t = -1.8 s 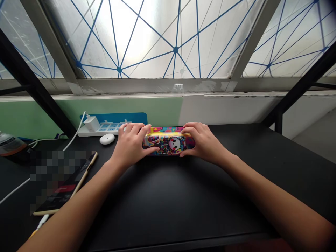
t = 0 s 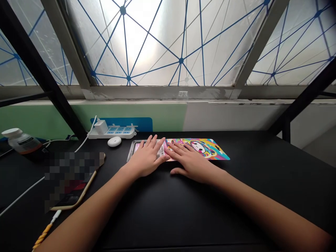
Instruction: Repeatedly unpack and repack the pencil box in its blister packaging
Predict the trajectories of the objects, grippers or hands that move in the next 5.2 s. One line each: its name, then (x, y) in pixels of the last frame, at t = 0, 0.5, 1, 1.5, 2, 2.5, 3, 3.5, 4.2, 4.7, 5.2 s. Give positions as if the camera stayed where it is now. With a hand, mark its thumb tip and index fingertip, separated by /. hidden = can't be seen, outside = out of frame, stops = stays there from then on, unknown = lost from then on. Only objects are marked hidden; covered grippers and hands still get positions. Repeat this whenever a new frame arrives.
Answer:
green cartoon pencil box: hidden (156, 149) (156, 149) (156, 149) (158, 148) (160, 146) (163, 144) (174, 182) (170, 180) (174, 179) (173, 177)
colorful printed backing card: (188, 150) (213, 151) (227, 166) (166, 175) (170, 176) stops
left hand: (169, 154)/(164, 137) (161, 153)/(157, 141) (156, 144)/(156, 139) (160, 147)/(159, 140) (162, 146)/(158, 142) (156, 144)/(152, 139) (150, 147)/(148, 135) (143, 193)/(149, 176) (141, 185)/(136, 157) (140, 190)/(136, 160) (134, 184)/(135, 165)
right hand: (170, 173)/(164, 150) (201, 161)/(182, 151) (216, 189)/(194, 168) (150, 191)/(144, 174) (177, 146)/(179, 143) (176, 150)/(176, 139) (181, 146)/(180, 137) (206, 186)/(197, 179) (201, 186)/(192, 169) (203, 154)/(202, 157) (203, 181)/(198, 166)

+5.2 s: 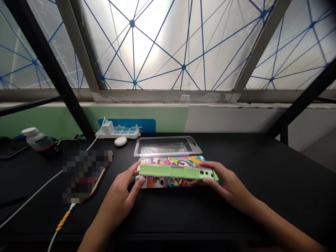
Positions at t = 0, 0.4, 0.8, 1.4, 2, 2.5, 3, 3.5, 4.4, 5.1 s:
green cartoon pencil box: (176, 172) (171, 176) (169, 173) (173, 180) (171, 170) (165, 146) (164, 146) (164, 146) (159, 154) (161, 158)
colorful printed backing card: (173, 176) (173, 176) (173, 176) (173, 176) (173, 176) (173, 176) (176, 177) (190, 187) (224, 162) (217, 164)
clear plastic blister tray: (167, 146) (167, 146) (167, 146) (167, 146) (167, 146) (167, 146) (167, 146) (167, 146) (161, 154) (162, 158)
left hand: (142, 178)/(142, 161) (148, 186)/(142, 162) (146, 184)/(140, 155) (145, 184)/(141, 163) (146, 174)/(137, 153) (153, 153)/(145, 143) (173, 142)/(165, 133) (170, 146)/(166, 137) (175, 153)/(172, 152) (180, 153)/(180, 150)
right hand: (203, 177)/(199, 164) (179, 163)/(181, 163) (167, 161)/(169, 161) (204, 208)/(196, 163) (201, 183)/(198, 159) (185, 151)/(181, 141) (170, 194)/(162, 168) (174, 169)/(180, 171) (197, 150)/(200, 153) (190, 149)/(193, 153)

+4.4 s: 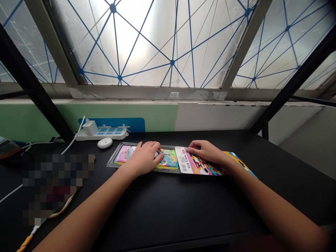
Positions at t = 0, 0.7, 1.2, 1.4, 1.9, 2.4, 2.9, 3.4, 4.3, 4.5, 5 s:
green cartoon pencil box: (147, 157) (149, 161) (165, 160) (165, 160) (165, 156) (165, 151) (165, 146) (154, 160) (157, 152) (155, 157) (153, 157)
colorful printed backing card: (213, 162) (206, 165) (210, 160) (208, 160) (164, 160) (168, 152) (168, 151) (154, 169) (159, 146) (159, 151) (157, 156)
clear plastic blister tray: (148, 157) (150, 161) (167, 160) (167, 160) (167, 156) (166, 151) (165, 145) (151, 159) (152, 153) (151, 158) (146, 155)
left hand: (163, 154)/(161, 153) (169, 154)/(168, 151) (145, 129)/(148, 135) (146, 129)/(150, 137) (147, 133)/(149, 142) (159, 142)/(151, 141) (164, 151)/(157, 148) (164, 161)/(156, 153) (171, 158)/(169, 146) (169, 165)/(167, 154) (170, 167)/(164, 145)
right hand: (186, 150)/(189, 152) (179, 149)/(182, 153) (194, 155)/(191, 149) (192, 155)/(188, 145) (141, 154)/(145, 151) (182, 148)/(189, 142) (185, 150)/(189, 149) (172, 170)/(172, 172) (179, 155)/(176, 150) (180, 159)/(174, 155) (167, 173)/(159, 152)

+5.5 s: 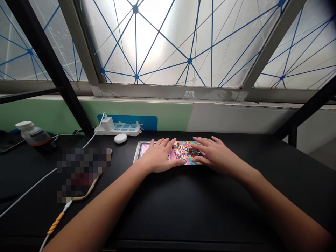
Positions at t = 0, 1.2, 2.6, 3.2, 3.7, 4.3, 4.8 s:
green cartoon pencil box: (165, 153) (165, 153) (167, 149) (172, 144) (175, 182) (181, 183) (179, 179)
colorful printed backing card: (186, 153) (241, 156) (174, 171) stops
left hand: (186, 162)/(177, 139) (168, 148)/(162, 137) (169, 144)/(168, 141) (163, 151)/(164, 140) (152, 196)/(146, 166) (151, 195)/(140, 161) (149, 191)/(146, 172)
right hand: (190, 160)/(188, 147) (217, 149)/(197, 135) (177, 152)/(180, 144) (189, 150)/(189, 138) (205, 199)/(197, 176) (215, 163)/(210, 165) (213, 177)/(208, 173)

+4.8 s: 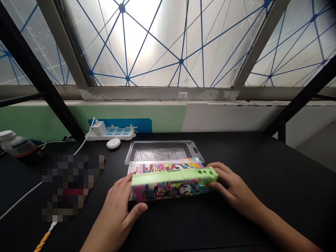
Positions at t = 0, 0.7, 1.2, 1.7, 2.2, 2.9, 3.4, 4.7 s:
green cartoon pencil box: (174, 184) (167, 186) (165, 184) (173, 196) (168, 182) (164, 150) (163, 151) (151, 157)
colorful printed backing card: (166, 170) (166, 170) (166, 170) (166, 170) (166, 170) (166, 170) (166, 183) (213, 165)
clear plastic blister tray: (164, 152) (164, 152) (164, 152) (164, 152) (164, 152) (164, 152) (164, 152) (152, 158)
left hand: (143, 199)/(140, 178) (145, 200)/(132, 165) (143, 195)/(139, 169) (143, 199)/(134, 170) (129, 190)/(130, 169) (149, 152)/(136, 136) (159, 148)/(153, 138) (163, 154)/(156, 153)
right hand: (208, 180)/(203, 175) (168, 180)/(169, 173) (167, 175)/(169, 168) (215, 233)/(200, 175) (200, 186)/(197, 163) (183, 152)/(182, 139) (166, 188)/(162, 172) (200, 150)/(210, 157)

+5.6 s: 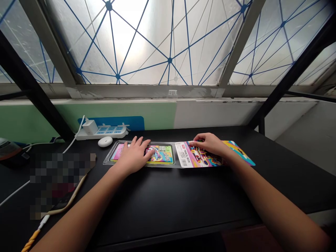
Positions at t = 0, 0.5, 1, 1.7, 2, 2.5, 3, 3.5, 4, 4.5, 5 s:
green cartoon pencil box: (143, 154) (153, 158) (167, 157) (164, 145) (162, 139) (159, 150) (159, 154) (160, 148) (160, 156) hidden hidden
colorful printed backing card: (213, 154) (197, 159) (201, 158) (166, 156) (164, 148) (162, 157) (160, 165) (160, 137) (163, 148) (159, 152) (180, 151)
clear plastic blister tray: (144, 155) (154, 159) (169, 158) (165, 145) (163, 139) (160, 150) (160, 154) (161, 148) (160, 157) hidden hidden
left hand: (154, 150)/(150, 141) (161, 144)/(162, 140) (133, 129)/(143, 132) (154, 149)/(152, 143) (153, 144)/(150, 143) (161, 159)/(155, 149) (157, 165)/(158, 146) (162, 158)/(158, 132) (157, 162)/(152, 152) (159, 162)/(152, 141) (160, 159)/(152, 139)
right hand: (189, 143)/(194, 145) (178, 147)/(183, 150) (189, 152)/(187, 141) (170, 150)/(173, 146) (179, 144)/(185, 141) (176, 158)/(176, 159) (170, 165)/(166, 144) (173, 160)/(172, 132) (169, 159)/(163, 150) (160, 171)/(151, 152) (180, 164)/(175, 149)

